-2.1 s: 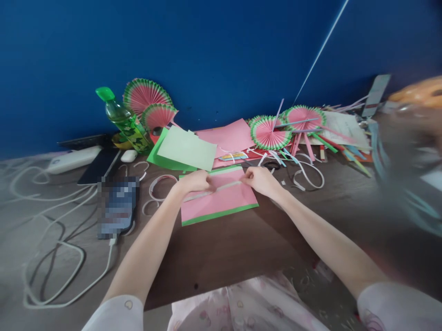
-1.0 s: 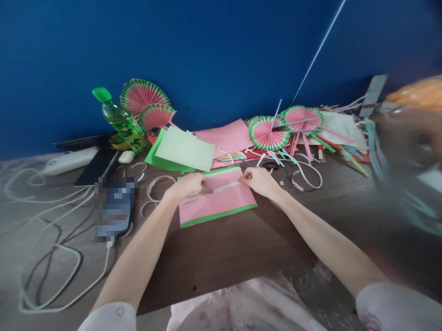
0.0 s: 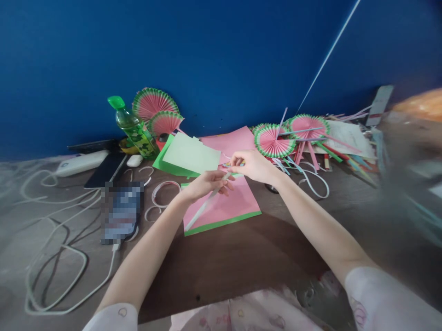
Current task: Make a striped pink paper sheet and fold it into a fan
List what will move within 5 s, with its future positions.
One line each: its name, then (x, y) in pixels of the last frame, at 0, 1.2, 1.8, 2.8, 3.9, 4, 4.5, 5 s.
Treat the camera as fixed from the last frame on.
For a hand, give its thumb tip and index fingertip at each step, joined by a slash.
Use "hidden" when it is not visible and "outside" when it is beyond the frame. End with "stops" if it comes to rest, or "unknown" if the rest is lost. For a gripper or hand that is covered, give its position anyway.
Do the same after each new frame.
pale green paper strip: (209, 200) (225, 174) (222, 169) (221, 179) (221, 180) (221, 180) (228, 160) (229, 158)
white tape backing strip: hidden hidden hidden hidden hidden hidden (190, 163) (134, 154)
left hand: (229, 182)/(234, 180) (224, 173)/(227, 182) (220, 168)/(218, 171) (224, 173)/(224, 180) (222, 174)/(224, 182) (222, 173)/(223, 181) (168, 166)/(169, 171) (117, 163)/(118, 167)
right hand: (229, 170)/(234, 170) (227, 168)/(229, 171) (226, 169)/(226, 172) (228, 174)/(226, 178) (226, 174)/(224, 178) (226, 174)/(225, 178) (240, 158)/(241, 162) (247, 153)/(248, 157)

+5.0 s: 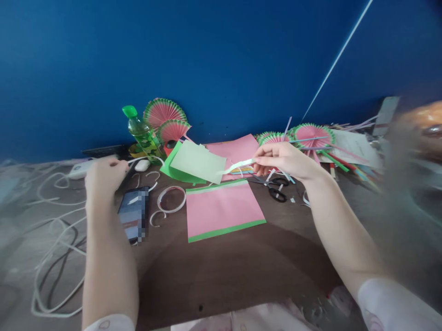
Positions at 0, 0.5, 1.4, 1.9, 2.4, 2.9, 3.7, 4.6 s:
pale green paper strip: (235, 165) (234, 171) (238, 176) (228, 176) (219, 171) (231, 165) (233, 164) (237, 163)
white tape backing strip: (144, 159) (152, 184) (144, 193) stops
left hand: (128, 168)/(129, 171) (156, 175)/(152, 174) (236, 174)/(233, 181) (224, 186)/(224, 189) (221, 177)/(223, 179) (230, 174)/(229, 179) (226, 177)/(225, 185) (222, 174)/(222, 177)
right hand: (253, 161)/(254, 165) (255, 165)/(255, 167) (249, 169)/(249, 172) (260, 152)/(257, 155) (246, 158)/(243, 167) (231, 164)/(235, 171) (228, 167)/(227, 173) (227, 166)/(231, 180)

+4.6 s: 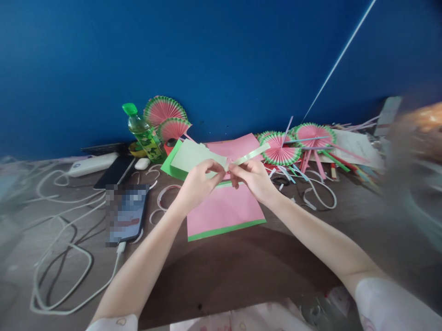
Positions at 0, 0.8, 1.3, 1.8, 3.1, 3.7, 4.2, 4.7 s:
white tape backing strip: hidden hidden hidden hidden hidden (218, 176) (156, 173) (155, 170)
left hand: (223, 173)/(223, 176) (226, 174)/(224, 175) (225, 173)/(224, 178) (223, 173)/(224, 172) (223, 175)/(226, 181) (214, 171)/(220, 175) (158, 178)/(155, 178) (139, 161)/(147, 156)
right hand: (228, 165)/(231, 179) (227, 167)/(227, 178) (226, 170)/(226, 180) (228, 165)/(230, 179) (223, 171)/(231, 185) (227, 165)/(231, 178) (232, 164)/(229, 167) (228, 178)/(225, 178)

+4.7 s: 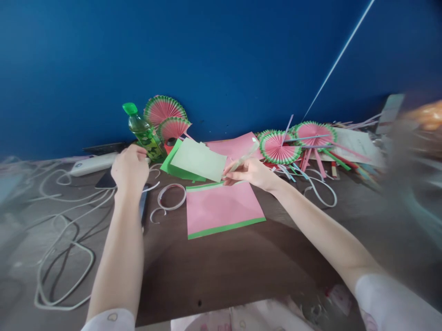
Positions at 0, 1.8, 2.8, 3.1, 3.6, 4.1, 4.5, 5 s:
pale green paper strip: (240, 160) (231, 169) (214, 189) (216, 197) (216, 207) (225, 214) (226, 222) (225, 223)
right hand: (227, 176)/(224, 177) (224, 180)/(223, 181) (230, 198)/(224, 194) (237, 199)/(231, 201) (239, 205)/(236, 198) (248, 211)/(254, 208) (251, 217)/(259, 217) (249, 219)/(257, 217)

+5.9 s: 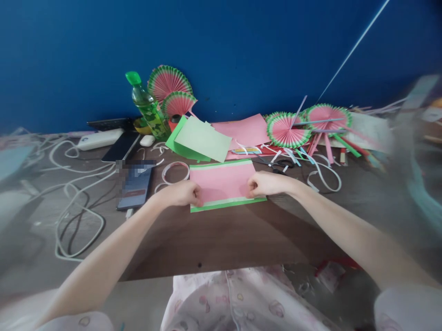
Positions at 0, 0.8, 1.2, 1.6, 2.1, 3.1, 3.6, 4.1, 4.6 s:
left hand: (201, 206)/(194, 205) (198, 204)/(192, 204) (198, 202)/(187, 202) (197, 202)/(188, 203) (195, 202)/(188, 204) (205, 200)/(217, 193) (217, 217)/(222, 197) (201, 209)/(206, 197) (217, 182)/(215, 168)
right hand: (250, 197)/(256, 197) (249, 197)/(256, 197) (249, 197)/(255, 198) (248, 198)/(257, 197) (251, 198)/(259, 195) (252, 184)/(251, 189) (241, 210)/(229, 197) (262, 195)/(254, 194) (223, 180)/(221, 165)

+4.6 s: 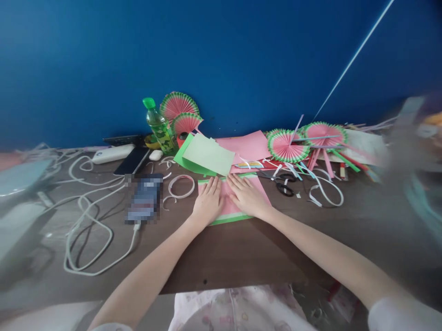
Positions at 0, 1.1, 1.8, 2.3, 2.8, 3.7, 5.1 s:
pink paper sheet with green borders: (230, 200) (230, 200) (230, 200) (230, 200) (230, 200) (231, 205) (235, 216)
pale green paper strip: (233, 215) (233, 215) (233, 215) (233, 215) (233, 215) (240, 219) (256, 218)
left hand: (223, 196)/(220, 181) (220, 194)/(221, 182) (170, 173)/(170, 170) (178, 168)/(175, 171) (170, 164)/(167, 166) (222, 177)/(222, 172) (216, 180)/(211, 182)

